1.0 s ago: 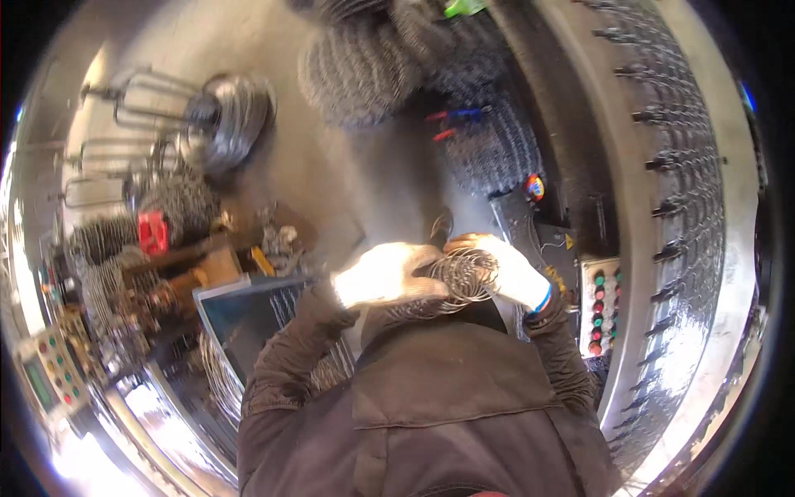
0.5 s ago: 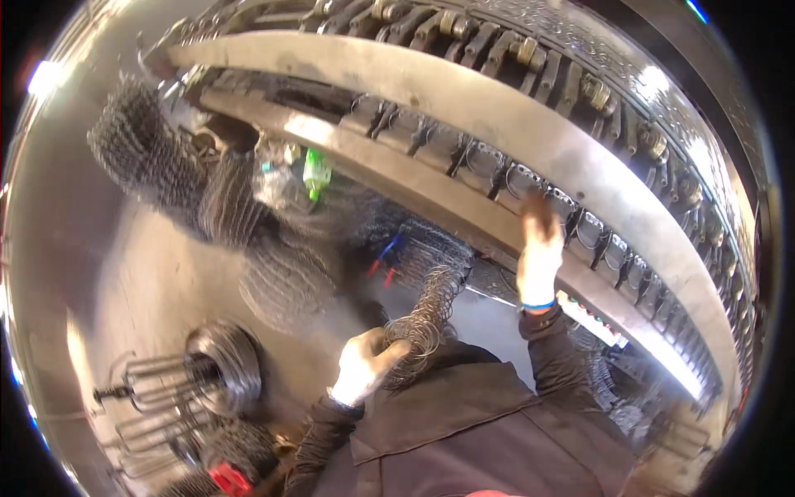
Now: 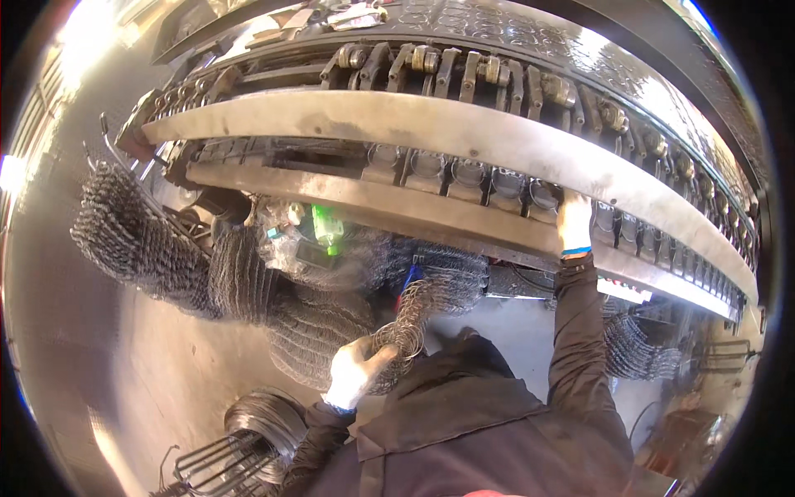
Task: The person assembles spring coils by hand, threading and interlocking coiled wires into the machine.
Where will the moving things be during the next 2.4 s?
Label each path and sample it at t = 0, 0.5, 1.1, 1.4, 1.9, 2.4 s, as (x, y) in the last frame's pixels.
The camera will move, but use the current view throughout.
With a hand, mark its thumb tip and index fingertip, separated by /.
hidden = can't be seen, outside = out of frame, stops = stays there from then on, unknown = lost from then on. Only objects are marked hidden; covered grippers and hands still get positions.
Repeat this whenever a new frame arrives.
stack of nested wire coil springs: (405, 328) (435, 324) (422, 305) (374, 295) (347, 277) (354, 271)
single wire coil spring: hidden hidden hidden (390, 225) (416, 164) (367, 158)
left hand: (392, 349)/(383, 349) (420, 339)/(413, 347) (409, 319)/(401, 328) (368, 296)/(358, 299) (329, 295)/(323, 292) (338, 276)/(341, 272)
right hand: (564, 197)/(560, 180) (560, 205)/(555, 182) (558, 202)/(564, 185) (398, 261)/(382, 247) (419, 161)/(416, 147) (379, 241)/(369, 232)

